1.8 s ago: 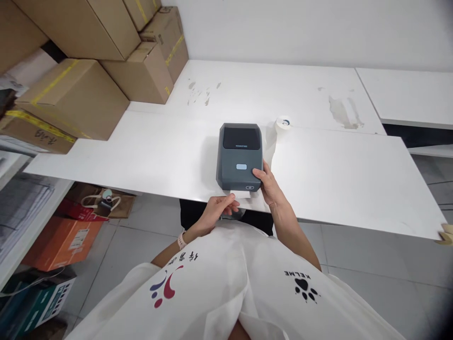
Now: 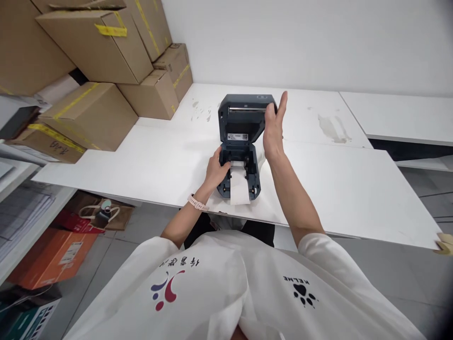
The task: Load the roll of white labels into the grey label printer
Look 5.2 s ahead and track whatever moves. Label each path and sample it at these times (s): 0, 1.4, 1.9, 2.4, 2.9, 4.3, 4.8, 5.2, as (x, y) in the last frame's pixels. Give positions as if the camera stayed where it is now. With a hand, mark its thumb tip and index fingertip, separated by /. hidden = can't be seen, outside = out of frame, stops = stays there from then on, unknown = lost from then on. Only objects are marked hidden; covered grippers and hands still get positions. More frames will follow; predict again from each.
grey label printer with hinged lid: (242, 144) (240, 143) (240, 144) (239, 144) (239, 140) (240, 142) (240, 140) (241, 156)
large white label roll: (277, 141) (277, 141) (278, 142) (261, 142) (232, 160) (238, 162) stops
thin, nearly used-up label roll: (238, 165) (292, 160) (284, 158) stops
left hand: (229, 160)/(221, 143) (226, 162)/(219, 146) (225, 163)/(218, 146) (224, 163)/(218, 147) (223, 165)/(217, 147) (224, 162)/(219, 150) (234, 193)/(218, 172) (207, 177)/(209, 168)
right hand: (270, 107)/(289, 87) (287, 167)/(289, 159) (279, 149)/(283, 134) (255, 150)/(249, 136) (232, 168)/(228, 153) (226, 209)/(224, 186) (268, 107)/(265, 93) (262, 144)/(253, 131)

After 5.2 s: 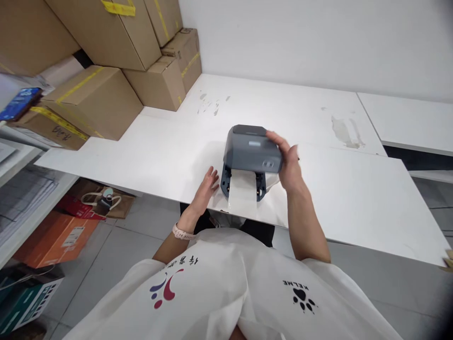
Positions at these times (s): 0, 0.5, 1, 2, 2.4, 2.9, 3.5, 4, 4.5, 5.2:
grey label printer with hinged lid: (249, 156) (246, 166) (246, 166) (245, 167) (246, 167) (249, 145) (248, 137) stops
large white label roll: (244, 161) (244, 161) (244, 161) (244, 161) (244, 161) (244, 161) (242, 159) (286, 147) (292, 141) (288, 144)
left hand: (212, 175)/(214, 165) (232, 176)/(224, 162) (231, 180)/(225, 168) (220, 186)/(219, 176) (224, 184)/(221, 168) (235, 157)/(227, 138) (230, 166)/(224, 143) stops
right hand: (275, 146)/(265, 130) (258, 178)/(272, 164) (257, 180)/(261, 166) (248, 175)/(269, 153) (261, 176)/(269, 162) (279, 111)/(307, 83) (239, 166)/(233, 149) (280, 165)/(271, 134) (286, 149)/(289, 129) (301, 170)/(299, 155)

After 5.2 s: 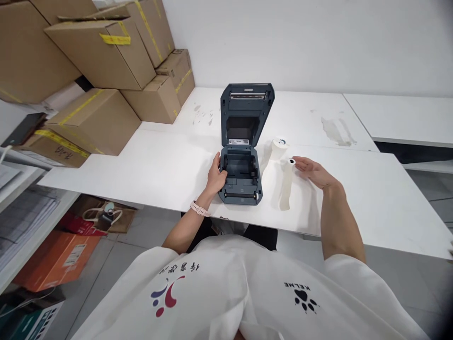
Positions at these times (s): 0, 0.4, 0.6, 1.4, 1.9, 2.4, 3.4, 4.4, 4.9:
grey label printer with hinged lid: (241, 145) (241, 146) (242, 144) (242, 145) (242, 145) (241, 146) (241, 172) (240, 171) (242, 152)
thin, nearly used-up label roll: (290, 164) (285, 167) (241, 164) (238, 170) stops
left hand: (227, 172)/(218, 152) (227, 172)/(219, 152) (227, 173)/(219, 152) (231, 171)/(223, 153) (236, 176)/(222, 157) (229, 191)/(215, 172) (234, 187)/(225, 174) (214, 189)/(216, 180) (223, 160)/(216, 143)
right hand: (296, 171)/(293, 157) (283, 171)/(273, 165) (243, 168)/(236, 161) (237, 192)/(232, 188) (241, 200)/(234, 196) (280, 91)/(262, 85) (253, 186)/(257, 174) (245, 178)/(262, 161) (272, 144)/(274, 124)

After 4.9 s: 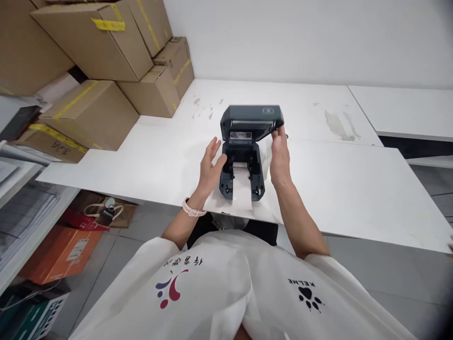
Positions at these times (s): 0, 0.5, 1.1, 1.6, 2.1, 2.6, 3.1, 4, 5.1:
grey label printer with hinged lid: (244, 146) (243, 139) (244, 139) (243, 139) (243, 140) (244, 138) (243, 140) (244, 137) (243, 166)
large white label roll: (281, 141) (281, 141) (281, 141) (281, 141) (286, 138) (237, 158) (241, 160) stops
thin, nearly used-up label roll: (240, 165) (239, 164) (291, 174) (288, 161) stops
left hand: (224, 155)/(217, 138) (230, 166)/(222, 145) (229, 165)/(224, 146) (228, 166)/(223, 146) (228, 166)/(222, 145) (226, 168)/(222, 145) (226, 167)/(224, 147) (241, 188)/(220, 166) (228, 176)/(219, 165)
right hand: (275, 137)/(277, 117) (243, 159)/(239, 160) (287, 180)/(280, 172) (290, 165)/(288, 156) (277, 140)/(279, 135) (239, 168)/(234, 153) (237, 188)/(230, 180) (268, 133)/(263, 119) (252, 169)/(241, 159)

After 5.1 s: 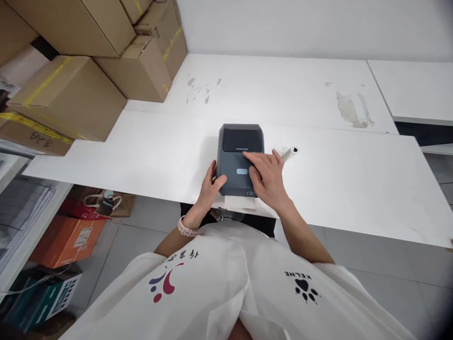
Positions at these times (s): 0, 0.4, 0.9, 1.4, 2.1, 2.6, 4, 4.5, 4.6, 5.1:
grey label printer with hinged lid: (241, 161) (240, 159) (239, 163) (240, 163) (240, 162) (242, 131) stops
large white label roll: (239, 154) (239, 154) (239, 154) (239, 154) (239, 154) (239, 154) (298, 124) (286, 132) stops
thin, nearly used-up label roll: (292, 152) (292, 152) (292, 152) (292, 152) (292, 152) (292, 152) (292, 152) (292, 152) (293, 154) (243, 148)
left hand: (225, 173)/(215, 159) (226, 174)/(217, 158) (234, 202)/(228, 212) (215, 191)/(216, 205) (201, 181)/(215, 164) (228, 156)/(218, 138) (223, 162)/(219, 140) stops
right hand: (250, 166)/(239, 153) (225, 162)/(221, 138) (251, 164)/(248, 143) (243, 168)/(261, 139) (268, 173)/(268, 152) (299, 52)/(305, 22) (292, 134)/(294, 111) (297, 146)/(300, 129) (294, 158)/(293, 143) (243, 156)/(234, 145)

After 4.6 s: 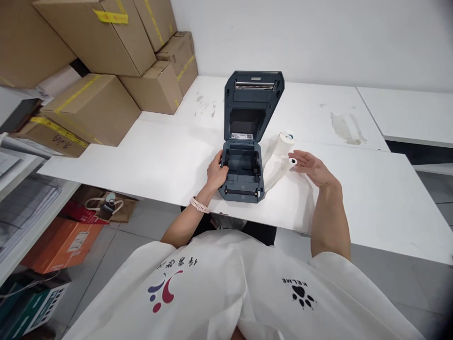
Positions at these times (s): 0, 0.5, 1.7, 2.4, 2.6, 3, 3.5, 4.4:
grey label printer with hinged lid: (245, 140) (244, 140) (244, 140) (245, 142) (245, 159) (242, 169) stops
thin, nearly used-up label roll: (291, 163) (245, 156) (240, 165) stops
left hand: (225, 169)/(224, 149) (226, 169)/(225, 149) (234, 164)/(225, 149) (229, 193)/(214, 174) (207, 176)/(207, 167) (235, 180)/(222, 164) (232, 186)/(223, 173) (218, 193)/(221, 207)
right hand: (292, 167)/(292, 154) (246, 163)/(237, 153) (240, 200)/(232, 191) (302, 84)/(274, 78) (277, 156)/(267, 136) (257, 182)/(270, 168) (255, 182)/(264, 170) (246, 175)/(265, 157)

